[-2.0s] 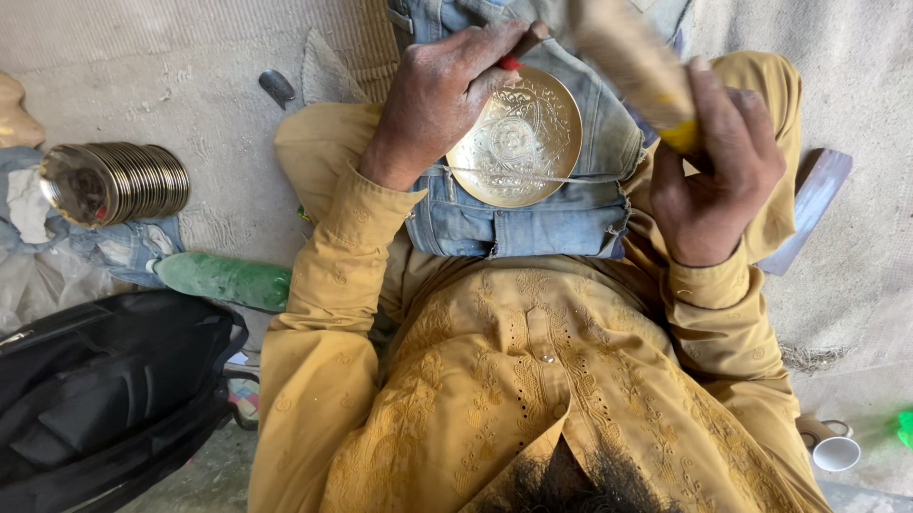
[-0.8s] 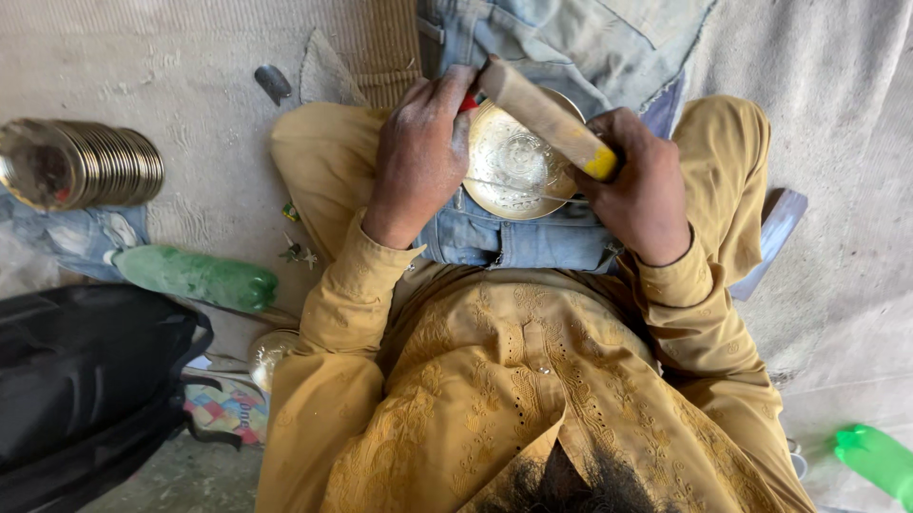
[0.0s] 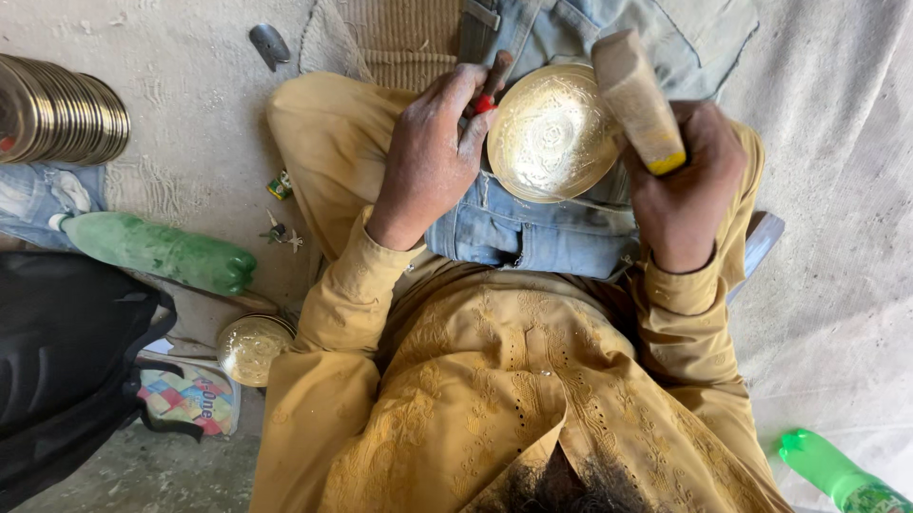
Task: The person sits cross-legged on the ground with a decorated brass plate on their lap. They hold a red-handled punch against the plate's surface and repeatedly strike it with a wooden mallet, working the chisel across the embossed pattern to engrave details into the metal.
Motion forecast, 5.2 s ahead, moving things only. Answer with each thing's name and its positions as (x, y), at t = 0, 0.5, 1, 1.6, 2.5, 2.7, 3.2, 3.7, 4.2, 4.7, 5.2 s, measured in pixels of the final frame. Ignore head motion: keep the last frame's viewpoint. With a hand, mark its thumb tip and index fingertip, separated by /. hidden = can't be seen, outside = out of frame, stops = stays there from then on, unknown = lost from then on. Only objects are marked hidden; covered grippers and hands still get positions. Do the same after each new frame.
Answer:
wooden mallet with yellow tape: (642, 111) (630, 116) (657, 97) (710, 54) (628, 65) (618, 62) (596, 22) (622, 64) (615, 120) (596, 138) (665, 47)
metal punch with red grip: (485, 103) (485, 124) (530, 99) (535, 93) (517, 100) (510, 104) (502, 114) (462, 122) (489, 113) (496, 97) (499, 87)
left hand: (493, 113)/(484, 79) (496, 132)/(487, 101) (540, 113)/(543, 53) (543, 109)/(548, 63) (533, 115)/(516, 84) (528, 120)/(504, 95) (524, 127)/(497, 111) (484, 131)/(463, 112) (506, 124)/(491, 104) (516, 110)/(498, 66) (514, 106)/(504, 57)
right hand: (620, 130)/(650, 132) (609, 149)/(640, 134) (667, 155)/(698, 100) (725, 102)/(716, 65) (710, 64)/(677, 40) (711, 51)/(661, 29) (665, 31)/(626, 31) (634, 106)/(651, 65) (611, 165)/(636, 144) (597, 179)/(621, 145) (681, 99)/(716, 36)

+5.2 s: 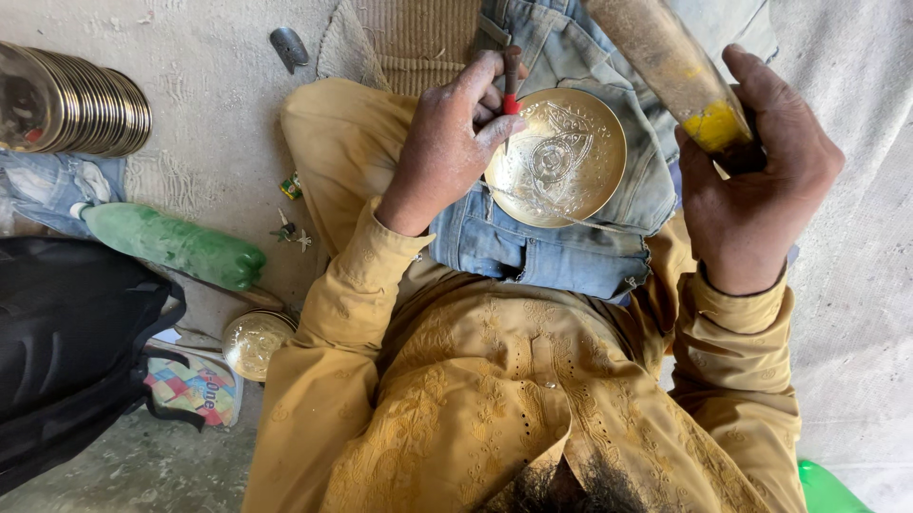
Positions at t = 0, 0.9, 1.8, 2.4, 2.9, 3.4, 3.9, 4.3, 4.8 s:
wooden mallet with yellow tape: (678, 74) (612, 87) (567, 57) (634, 129) (623, 113) (731, 161) (750, 92) (738, 91) (766, 115)
metal punch with red grip: (511, 104) (508, 119) (494, 138) (472, 137) (571, 155) (604, 143) (599, 131) (609, 131) (623, 144)
left hand: (525, 122)/(517, 75) (527, 132)/(498, 112) (518, 149)/(491, 136) (495, 148)/(470, 136) (583, 177)/(581, 142) (619, 164)/(614, 105) (616, 145)/(598, 118) (625, 155)/(617, 111) (633, 168)/(631, 128)
right hand: (692, 125)/(729, 66) (729, 86)/(680, 56) (663, 82)/(618, 62) (629, 176)/(660, 128) (627, 148)/(655, 120) (725, 207)/(774, 160) (805, 137)/(797, 75) (829, 128)/(791, 85) (851, 166)/(825, 113)

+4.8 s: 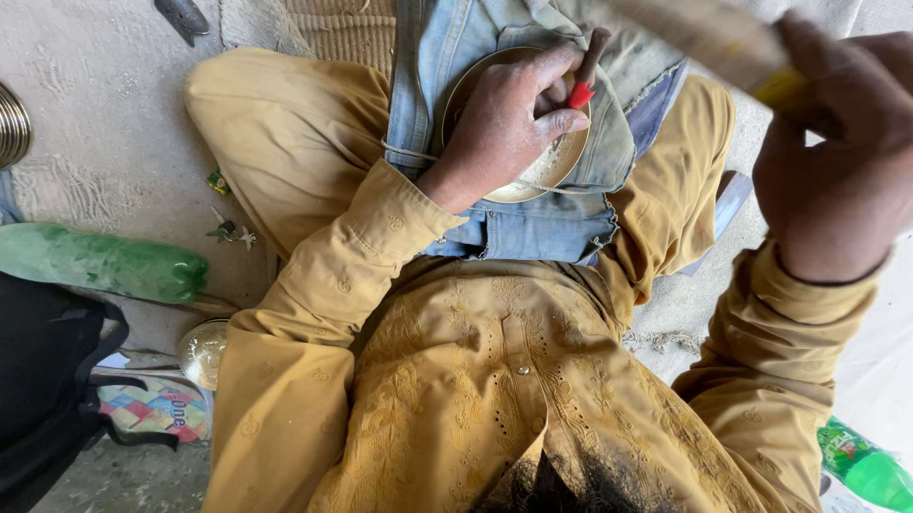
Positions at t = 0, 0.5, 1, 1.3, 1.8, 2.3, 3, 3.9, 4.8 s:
wooden mallet with yellow tape: (730, 51) (716, 99) (782, 110) (715, 140) (733, 177) (559, 99) (735, 84) (739, 109) (781, 79)
metal punch with red grip: (579, 95) (586, 110) (594, 128) (594, 139) (585, 161) (508, 181) (584, 88) (598, 109) (586, 119)
left hand: (592, 122)/(586, 76) (595, 137)/(597, 95) (593, 150)/(609, 110) (588, 162)/(604, 126) (589, 175)/(612, 139) (499, 186)/(517, 166) (594, 112)/(596, 44) (601, 135)/(623, 82) (590, 144)/(591, 105)
right hand: (820, 102)/(794, 44) (794, 142)/(792, 79) (764, 165)/(778, 120) (745, 174)/(760, 148) (691, 206)/(728, 182) (575, 139)/(592, 111) (709, 124)/(755, 77) (780, 148)/(794, 97) (776, 131)/(800, 75)

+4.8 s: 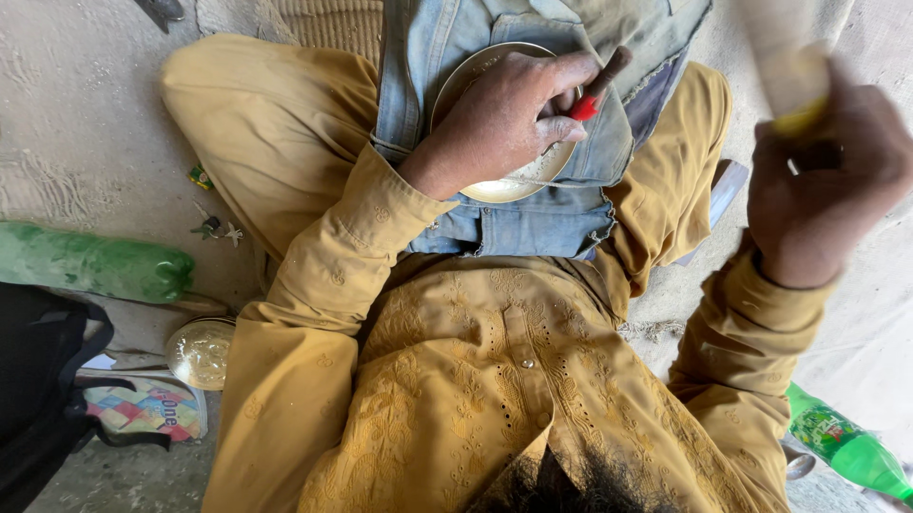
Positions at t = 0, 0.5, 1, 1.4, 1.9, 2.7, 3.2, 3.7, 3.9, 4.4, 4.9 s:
wooden mallet with yellow tape: (789, 64) (723, 117) (781, 110) (777, 126) (703, 157) (695, 164) (721, 167) (687, 191) (682, 195) (742, 197) (695, 165)
metal punch with red grip: (585, 107) (582, 125) (582, 137) (582, 147) (586, 154) (585, 157) (581, 165) (571, 175) (567, 178) (561, 182) (489, 81)
left hand: (589, 133)/(590, 92) (586, 150)/(592, 107) (582, 163)/(574, 134) (579, 176)/(574, 143) (576, 182)/(580, 149) (571, 184)/(577, 159) (564, 192)/(577, 170) (550, 202)/(565, 175) (548, 204)/(563, 178) (540, 205)/(561, 182) (497, 103)/(494, 85)
right hand: (781, 119)/(810, 61) (746, 151)/(770, 100) (722, 165)/(762, 120) (707, 185)/(742, 148) (693, 203)/(723, 161) (672, 214)/(702, 176) (661, 214)/(693, 180) (654, 222)/(683, 192) (652, 233)/(681, 202) (652, 230)/(674, 226) (645, 208)/(672, 185)

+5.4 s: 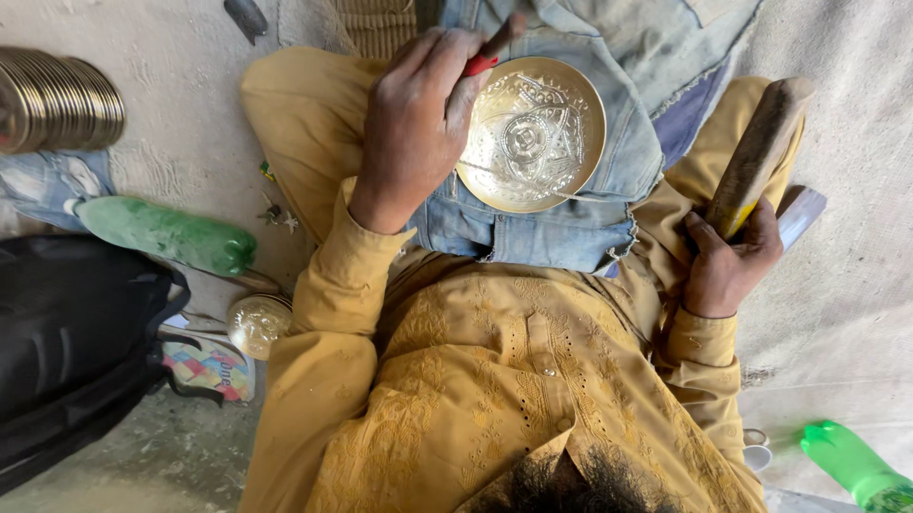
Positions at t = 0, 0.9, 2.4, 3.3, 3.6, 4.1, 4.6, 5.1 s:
wooden mallet with yellow tape: (753, 165) (658, 55) (588, 36) (604, 85) (570, 153) (607, 108) (650, 61) (660, 62)
metal punch with red grip: (479, 63) (498, 103) (499, 111) (446, 148) (447, 166) (484, 90) (491, 96) (495, 95)
left hand: (486, 69)/(472, 54) (508, 125)/(497, 82) (521, 124)/(496, 107) (463, 166)/(450, 128) (456, 175)/(448, 154) (498, 111)/(489, 46) (503, 114)/(491, 63) (508, 113)/(496, 68)
right hand: (694, 214)/(722, 193) (669, 120)/(703, 49) outside (607, 138)/(632, 89) (575, 175)/(600, 150) (618, 182)/(644, 111) (670, 115)/(701, 40) (701, 104)/(695, 47)

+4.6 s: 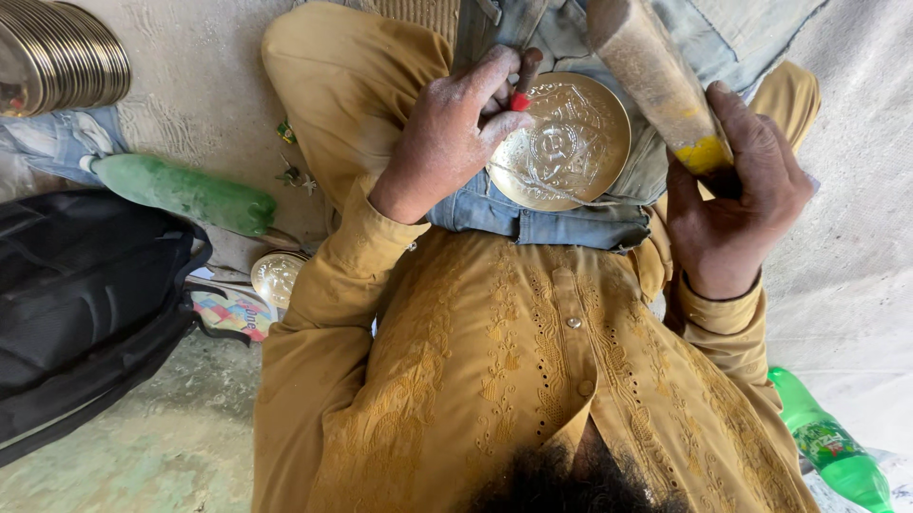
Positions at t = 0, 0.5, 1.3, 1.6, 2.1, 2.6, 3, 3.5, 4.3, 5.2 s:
wooden mallet with yellow tape: (671, 97) (679, 97) (641, 89) (621, 99) (625, 96) (634, 83) (637, 74) (614, 96) (685, 48) (795, 183)
metal punch with red grip: (519, 101) (524, 104) (517, 111) (513, 115) (517, 116) (516, 121) (517, 125) (517, 128) (516, 121) (349, 55)
left hand: (529, 118)/(522, 72) (535, 120)/(528, 81) (529, 128)/(517, 104) (529, 133)/(514, 104) (531, 135)/(513, 111) (529, 139)/(517, 105) (532, 141)/(518, 113) (533, 150)/(513, 128) (529, 143)/(511, 126) (373, 33)/(360, 29)
right hand: (681, 143)/(717, 91) (709, 136)/(712, 96) (704, 114)/(678, 95) (700, 113)/(677, 83) (711, 105)/(691, 61) (713, 84)/(680, 69) (719, 86)/(681, 68) (719, 90)/(679, 56) (711, 82)/(668, 42) (776, 179)/(799, 171)

